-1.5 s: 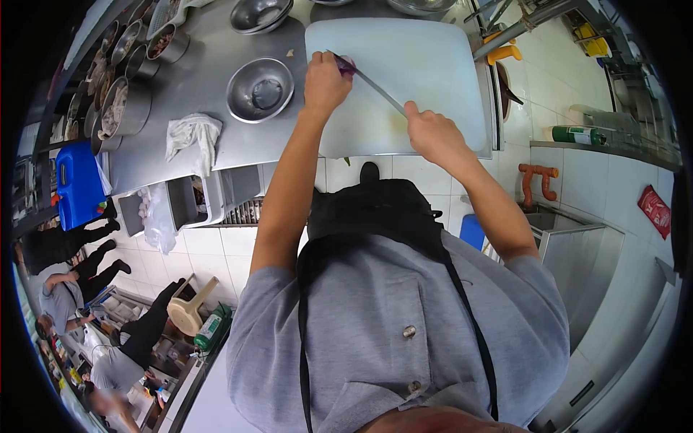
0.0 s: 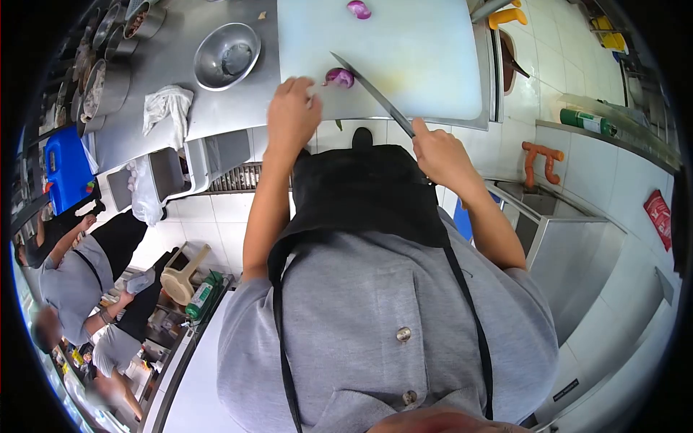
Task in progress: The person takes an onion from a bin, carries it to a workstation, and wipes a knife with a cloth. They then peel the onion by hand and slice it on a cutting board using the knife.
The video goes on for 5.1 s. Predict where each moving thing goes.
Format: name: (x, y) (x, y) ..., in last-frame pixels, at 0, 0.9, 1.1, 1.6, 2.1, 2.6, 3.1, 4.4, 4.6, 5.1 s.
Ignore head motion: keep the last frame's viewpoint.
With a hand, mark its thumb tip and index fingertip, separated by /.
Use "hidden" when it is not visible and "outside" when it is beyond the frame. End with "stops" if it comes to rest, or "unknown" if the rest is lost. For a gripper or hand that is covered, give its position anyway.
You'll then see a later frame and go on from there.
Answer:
yellow-handled knife: (392, 110) (393, 128) (388, 126) (384, 123) (378, 116) (368, 107) (363, 108) (381, 104) (416, 125) (359, 107)
red onion half: (340, 78) (348, 92) (346, 93) (344, 94) (341, 94) (339, 93) (336, 90) (340, 89) (352, 86) (285, 67)
left hand: (315, 96)/(315, 78) (349, 91)/(350, 85) (348, 91)/(349, 83) (345, 92)/(343, 85) (342, 95)/(340, 88) (341, 96)/(338, 85) (335, 96)/(330, 86) (325, 90)/(318, 81) (349, 76)/(329, 57) (342, 55)/(324, 36)
right hand: (420, 144)/(420, 132) (416, 159)/(418, 147) (411, 156)/(411, 144) (409, 153)/(409, 141) (409, 152)/(409, 137) (391, 131)/(391, 117) (393, 139)/(392, 125) (407, 134)/(410, 124) (421, 142)/(423, 139) (358, 115)/(356, 117)

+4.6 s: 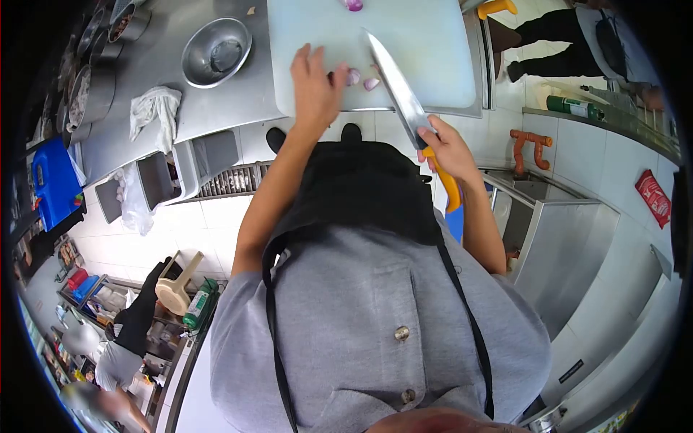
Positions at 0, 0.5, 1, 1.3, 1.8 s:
yellow-handled knife: (413, 114) (356, 98) (273, 64) (307, 51) (441, 92)
red onion half: (346, 77) (277, 61) (217, 55) stops
left hand: (344, 67)/(323, 49) (336, 46)/(318, 28) (180, 39)/(174, 32) (168, 39)/(166, 39) (344, 1)/outside
right hand: (419, 130)/(420, 128) (355, 106)/(352, 108) (286, 78)/(287, 66) (330, 75)/(332, 62) (438, 108)/(447, 104)

